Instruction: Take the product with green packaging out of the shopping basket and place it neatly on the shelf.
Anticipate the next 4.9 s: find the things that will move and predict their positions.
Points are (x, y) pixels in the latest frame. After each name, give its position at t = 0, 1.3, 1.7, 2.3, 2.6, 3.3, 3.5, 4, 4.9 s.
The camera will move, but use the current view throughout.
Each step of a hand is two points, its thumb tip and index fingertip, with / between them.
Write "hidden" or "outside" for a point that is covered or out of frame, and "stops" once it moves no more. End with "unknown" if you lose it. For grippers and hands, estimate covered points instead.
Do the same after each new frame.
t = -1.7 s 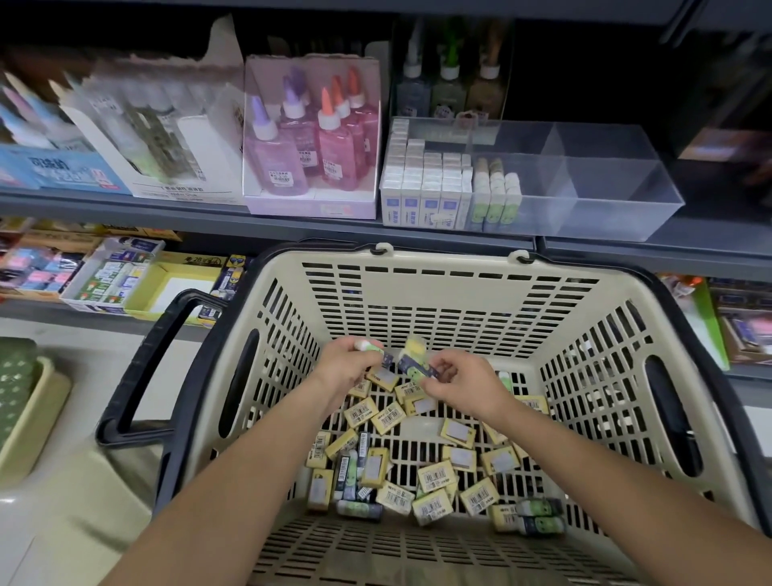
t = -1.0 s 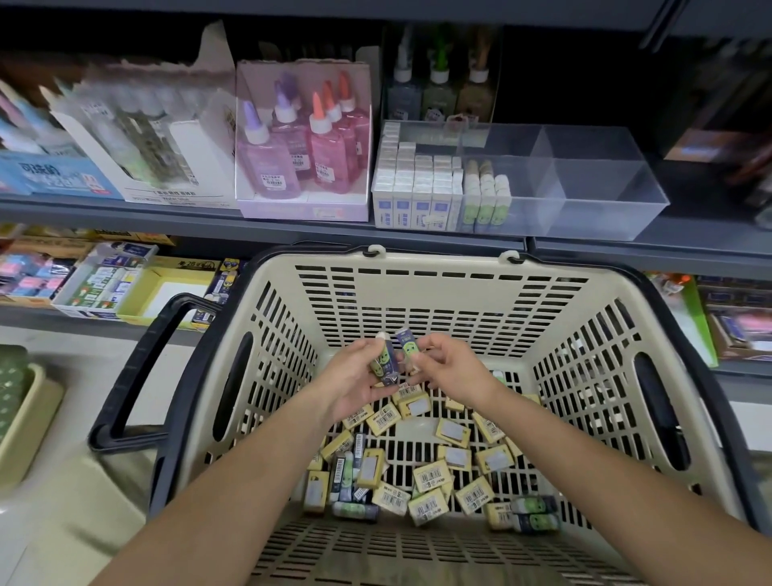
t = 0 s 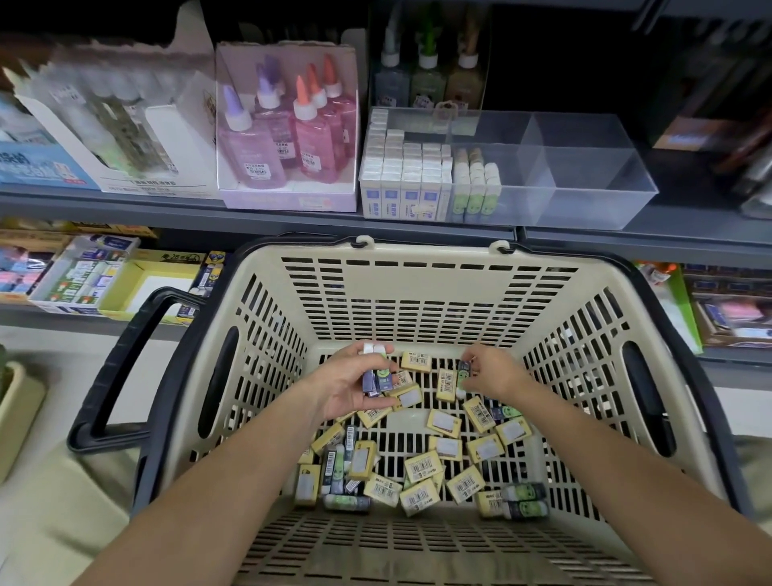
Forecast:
green and navy eraser: (369, 371) (387, 371) (389, 375) (380, 377) (379, 381) (370, 377) (365, 375) (367, 370) (425, 319)
green and navy eraser: (382, 371) (401, 373) (402, 378) (393, 380) (391, 381) (381, 378) (377, 376) (380, 370) (442, 320)
green and navy eraser: (463, 373) (463, 373) (463, 373) (463, 373) (463, 373) (459, 363) (453, 377) (384, 372) (516, 288)
green and navy eraser: (507, 412) (507, 412) (501, 408) (456, 393) (457, 393) (391, 380) (387, 377) hidden hidden
left hand: (395, 369)/(394, 350) (420, 365)/(417, 354) (422, 370)/(417, 357) (414, 371)/(410, 360) (412, 379)/(406, 368) (413, 368)/(398, 359) (408, 369)/(396, 360) (405, 355)/(404, 358) (461, 296)/(470, 306)
right hand: (464, 384)/(465, 364) (526, 403)/(515, 370) (487, 427)/(508, 375) (476, 407)/(457, 375) (445, 412)/(448, 382) (465, 379)/(466, 349) (450, 392)/(454, 364) (390, 392)/(396, 339) (465, 279)/(462, 281)

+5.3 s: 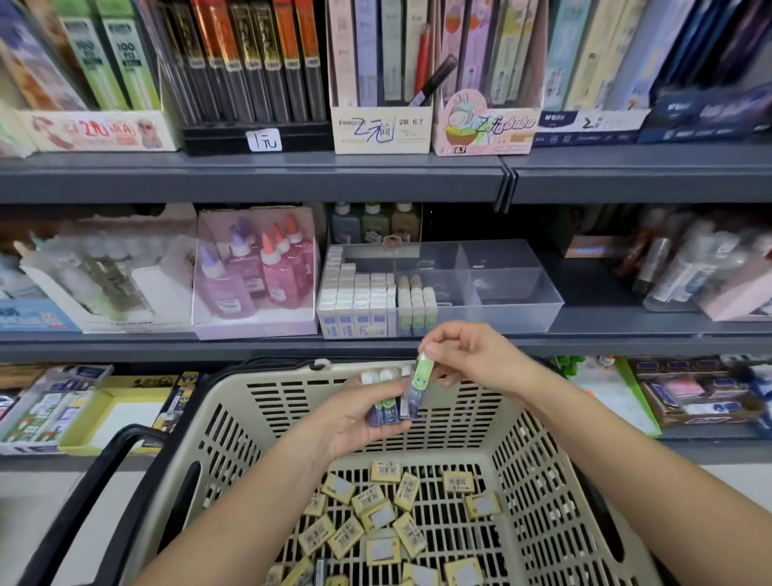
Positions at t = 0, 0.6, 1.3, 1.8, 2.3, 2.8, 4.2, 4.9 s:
green and navy eraser: (372, 399) (341, 333) (373, 323) (354, 314) (352, 325) (349, 325) (372, 325) (363, 329)
green and navy eraser: (387, 399) (357, 330) (389, 321) (370, 310) (367, 320) (365, 320) (390, 319) (378, 323)
green and navy eraser: (421, 378) (429, 280) hidden hidden hidden hidden hidden hidden
green and navy eraser: (405, 396) (373, 324) (406, 314) (453, 252) (433, 262) (432, 264) hidden hidden
left hand: (414, 389)/(412, 384) (379, 318)/(366, 308) (412, 316)/(403, 302) (387, 298)/(381, 298) (385, 307)/(377, 304) (383, 306)/(375, 305) (413, 312)/(405, 304) (397, 308)/(391, 307)
right hand: (425, 345)/(422, 349) (432, 273)/(430, 274) (412, 293)/(394, 287) (464, 237)/(458, 234) (444, 246)/(433, 249) (444, 255)/(432, 254) (429, 282)/(417, 283) (439, 287)/(444, 289)

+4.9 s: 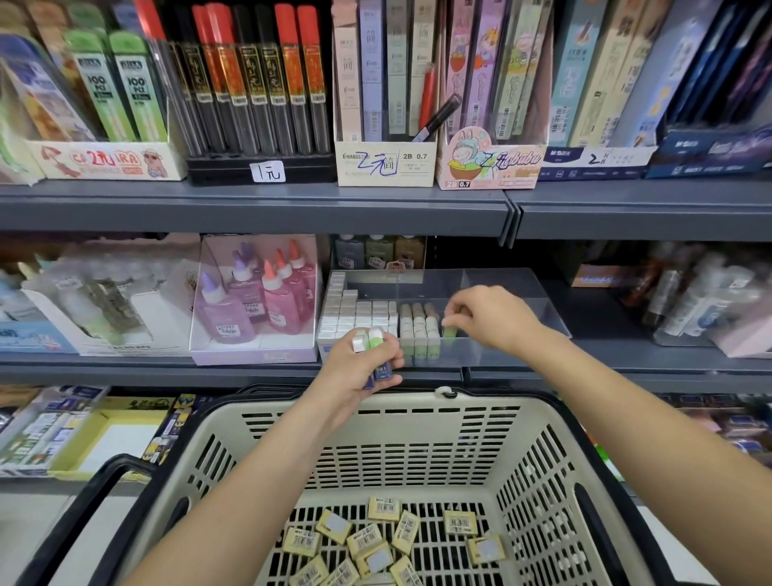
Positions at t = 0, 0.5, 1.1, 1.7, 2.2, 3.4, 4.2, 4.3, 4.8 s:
green and navy eraser: (363, 360) (377, 363) (387, 350) (365, 359) (400, 352) (419, 332) (446, 311) (445, 312) (445, 318)
green and navy eraser: (379, 354) (394, 359) (440, 328) (447, 340) hidden hidden (448, 338) stops
left hand: (399, 339)/(393, 337) (407, 356)/(410, 344) (410, 334)/(407, 338) (392, 347)/(399, 341) (431, 339)/(432, 334) (426, 343)/(429, 334) (374, 329)/(377, 318) (374, 331)/(378, 320) (377, 346)/(383, 337)
right hand: (442, 317)/(448, 319) (450, 323)/(446, 336) (453, 306)/(447, 304) (450, 316)/(439, 324) (435, 328)/(433, 329) (433, 317)/(417, 312) (460, 299)/(445, 303) (454, 304)/(442, 306) (457, 318)/(452, 318)

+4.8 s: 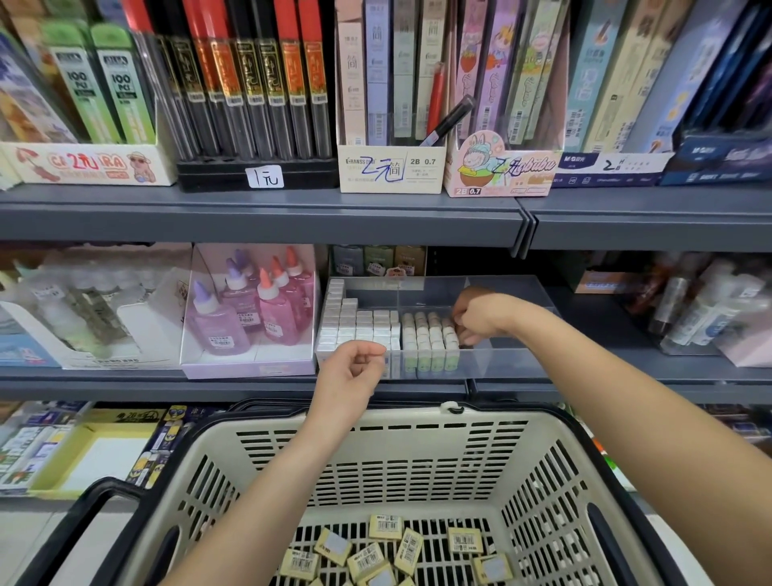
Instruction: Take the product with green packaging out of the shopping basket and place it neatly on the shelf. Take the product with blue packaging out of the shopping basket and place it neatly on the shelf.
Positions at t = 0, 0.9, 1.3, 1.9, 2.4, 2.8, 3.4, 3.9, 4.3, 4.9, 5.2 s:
green and navy eraser: hidden outside outside outside outside outside outside outside outside (350, 573) (357, 571)
left hand: (379, 359)/(386, 350) (324, 569)/(320, 552) outside/(328, 573) outside/(318, 576) outside/(308, 584) (301, 579)/(315, 581) (311, 566)/(320, 574) (313, 569)/(320, 574) (329, 582)/(327, 585) (349, 559)/(359, 564) (343, 576)/(344, 566)
right hand: (462, 328)/(456, 327) outside/(385, 581) outside outside outside outside outside outside outside/(345, 570) outside/(341, 553) (370, 583)/(367, 550)

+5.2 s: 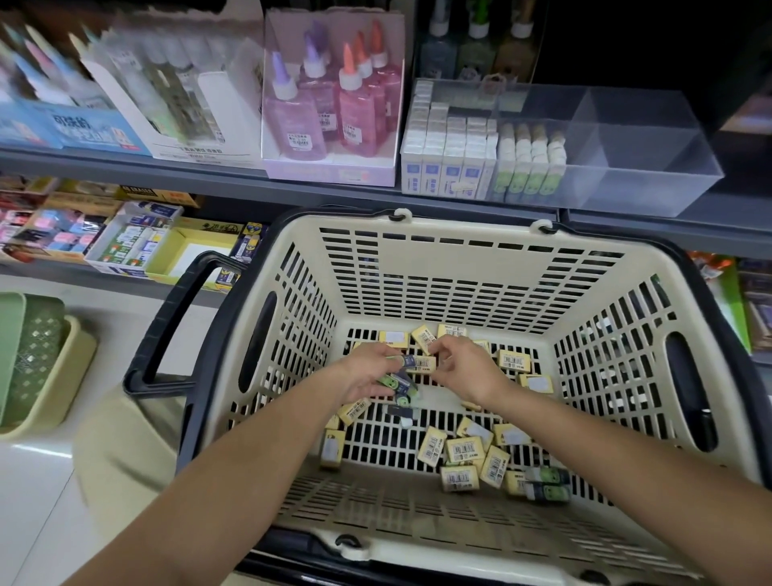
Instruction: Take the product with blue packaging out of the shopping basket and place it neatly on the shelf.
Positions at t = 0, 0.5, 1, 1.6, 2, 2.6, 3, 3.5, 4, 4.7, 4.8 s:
green and navy eraser: (404, 412) (401, 407) (412, 374) (402, 363) (394, 373) (391, 361) (376, 355) (379, 356) (457, 267) (516, 137) (510, 140)
green and navy eraser: (382, 425) (382, 425) (382, 425) (382, 425) (382, 425) (382, 425) (382, 425) (399, 389) (529, 285) (637, 53) (613, 66)
green and navy eraser: (398, 385) (374, 393) stops
green and navy eraser: (417, 362) (394, 368) (392, 354) (390, 354) (370, 348) (376, 354) (357, 345) (363, 345) (425, 254) (459, 145) (455, 149)
green and navy eraser: (407, 381) (395, 377) (395, 377) hidden hidden (382, 362) (366, 351) (371, 352) (432, 266) (469, 159) (465, 162)
left hand: (405, 364)/(404, 360) (383, 374)/(391, 361) (378, 364)/(387, 348) (398, 315)/(408, 342) (393, 336)/(388, 339) (407, 367)/(405, 358) (387, 361)/(375, 343) (397, 362)/(383, 336) (457, 272)/(453, 257) (494, 154)/(482, 147) (491, 156)/(477, 150)
right hand: (427, 372)/(426, 351) (404, 427)/(415, 402) (415, 377)/(413, 370) (403, 342)/(406, 335) (405, 373)/(408, 360) (400, 353)/(399, 341) (383, 416)/(398, 401) (406, 384)/(411, 379) (475, 293)/(483, 287) (593, 85)/(600, 74) (578, 92)/(579, 81)

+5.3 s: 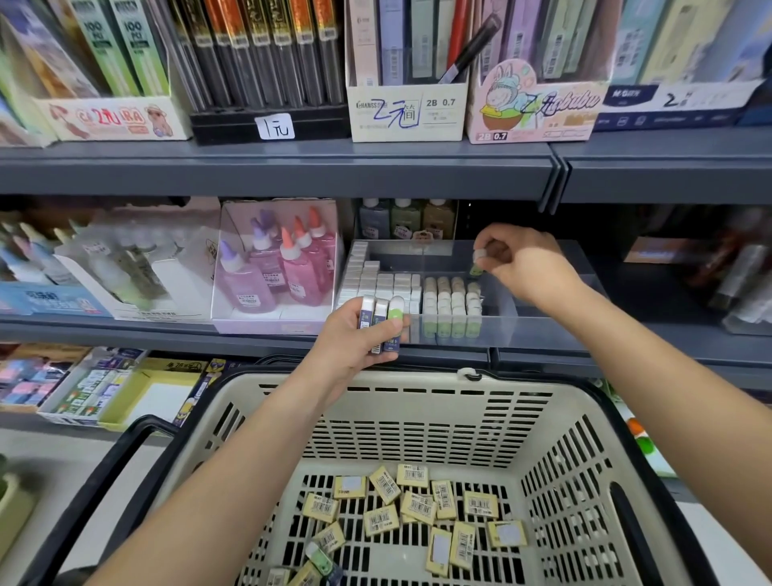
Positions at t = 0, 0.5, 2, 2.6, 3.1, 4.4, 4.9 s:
green and navy eraser: (394, 325) (392, 327) (425, 327) (501, 293) (488, 320) (491, 322) hidden
green and navy eraser: (478, 263) (477, 273) hidden (475, 285) (475, 285) (475, 285) hidden
green and navy eraser: (367, 317) (364, 318) (397, 319) (412, 318) (421, 323) (438, 323) (465, 310)
green and navy eraser: (380, 325) (378, 327) (410, 327) (424, 327) (435, 328) (491, 300) hidden
left hand: (400, 319)/(390, 310) (399, 322)/(390, 311) (433, 326)/(426, 313) (432, 323)/(438, 314) (441, 330)/(443, 325) (441, 318)/(433, 299) (479, 324)/(468, 305)
right hand: (480, 257)/(473, 252) (481, 265)/(475, 261) (446, 295)/(443, 304) (496, 289)/(500, 292) (493, 307)/(493, 319) (486, 290)/(482, 290) (464, 296)/(460, 302)

